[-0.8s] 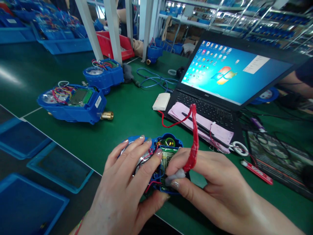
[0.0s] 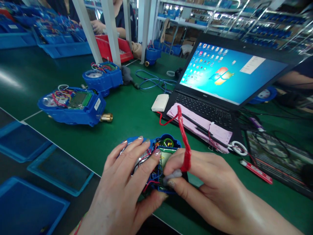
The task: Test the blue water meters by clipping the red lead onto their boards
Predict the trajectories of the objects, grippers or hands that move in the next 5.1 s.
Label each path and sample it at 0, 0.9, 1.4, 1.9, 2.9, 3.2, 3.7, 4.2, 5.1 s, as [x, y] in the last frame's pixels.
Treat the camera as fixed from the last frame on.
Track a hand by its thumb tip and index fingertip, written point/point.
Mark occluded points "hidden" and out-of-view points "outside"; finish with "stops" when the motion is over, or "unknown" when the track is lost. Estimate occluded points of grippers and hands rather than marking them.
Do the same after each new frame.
red test lead with grey pin connector: [185, 165] [183, 165] [190, 162] [212, 155] [301, 212] [268, 192] [244, 170] [241, 170] [242, 176]
red lighter: [257, 172] [257, 172] [257, 172] [257, 172] [257, 172] [259, 170] [260, 169] [280, 179] [265, 185]
left hand: [155, 184]/[158, 159] [155, 184]/[159, 159] [157, 184]/[159, 158] [158, 188]/[160, 160] [279, 230]/[299, 209] [291, 180]/[275, 188] [256, 172]/[242, 175] [254, 174]/[243, 180] [246, 178]/[244, 180]
right hand: [173, 178]/[169, 182] [172, 176]/[168, 179] [176, 174]/[175, 178] [195, 172]/[188, 164] unknown

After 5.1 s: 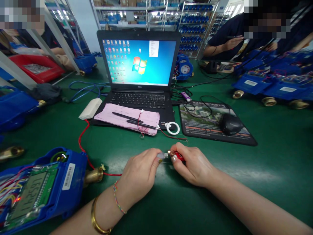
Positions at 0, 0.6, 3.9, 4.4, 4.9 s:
red test lead with grey pin connector: [158, 157] [159, 157] [136, 138] [135, 146] [144, 137]
red lighter: [177, 156] [177, 156] [184, 149] stops
dark grey cloth: [46, 93] [46, 93] hidden [49, 89] [76, 113]
right hand: [174, 157]/[172, 158] [173, 158]/[172, 160] [134, 139]/[135, 140] [133, 139]/[133, 145] [145, 128]/[142, 127]

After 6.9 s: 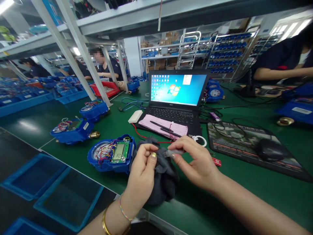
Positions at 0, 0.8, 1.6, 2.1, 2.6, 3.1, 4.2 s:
red test lead with grey pin connector: [176, 151] [177, 153] [174, 156] [174, 155] [172, 150] [155, 138] [122, 148]
dark grey cloth: [161, 176] [162, 178] [161, 180] [161, 180] [161, 177] [141, 179] [141, 179]
left hand: [155, 154]/[155, 151] [162, 156]/[165, 161] [161, 155]/[163, 161] [161, 154]/[163, 163] [158, 160]/[161, 171] [121, 169]/[112, 156] [117, 168]/[112, 156]
right hand: [173, 153]/[170, 152] [175, 154]/[170, 153] [172, 158]/[170, 156] [173, 156]/[169, 156] [168, 160]/[170, 161] [147, 150]/[149, 144] [116, 156]/[112, 156]

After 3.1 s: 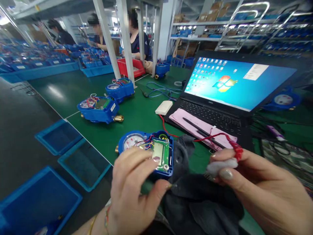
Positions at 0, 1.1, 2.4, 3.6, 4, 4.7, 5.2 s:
red test lead with grey pin connector: [236, 157] [166, 150] [166, 150] [164, 149] stops
left hand: [168, 182]/[163, 166] [156, 174]/[148, 155] [154, 170]/[149, 153] [157, 173]/[148, 152] stops
right hand: [218, 171]/[214, 159] [157, 158]/[153, 158] [158, 156]/[155, 159] [158, 155]/[155, 158] stops

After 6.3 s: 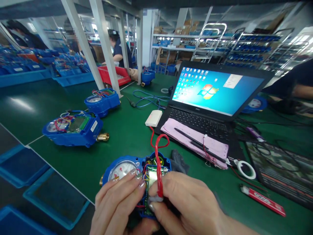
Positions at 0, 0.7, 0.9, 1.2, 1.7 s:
red test lead with grey pin connector: [160, 191] [168, 217] [166, 205] [165, 200] [162, 197]
left hand: [152, 218]/[143, 189] [155, 223]/[145, 194] [157, 224]/[146, 194] [158, 223]/[146, 193] [154, 217]/[144, 193]
right hand: [158, 199]/[151, 204] [158, 220]/[151, 228] [154, 210]/[150, 218] [154, 208]/[152, 216] [154, 205]/[153, 218]

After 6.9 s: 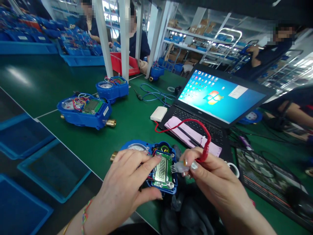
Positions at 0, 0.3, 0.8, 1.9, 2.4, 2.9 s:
red test lead with grey pin connector: [201, 159] [201, 169] [195, 171] [180, 172] [178, 171] [205, 158]
left hand: [167, 197]/[161, 161] [165, 196]/[161, 160] [166, 200]/[161, 161] [167, 199]/[161, 161] [167, 198]/[161, 162] [141, 191]/[147, 146]
right hand: [191, 163]/[186, 167] [183, 177]/[178, 170] [178, 183]/[177, 175] [164, 180]/[162, 179] [164, 178]/[161, 177] [193, 167]/[188, 165]

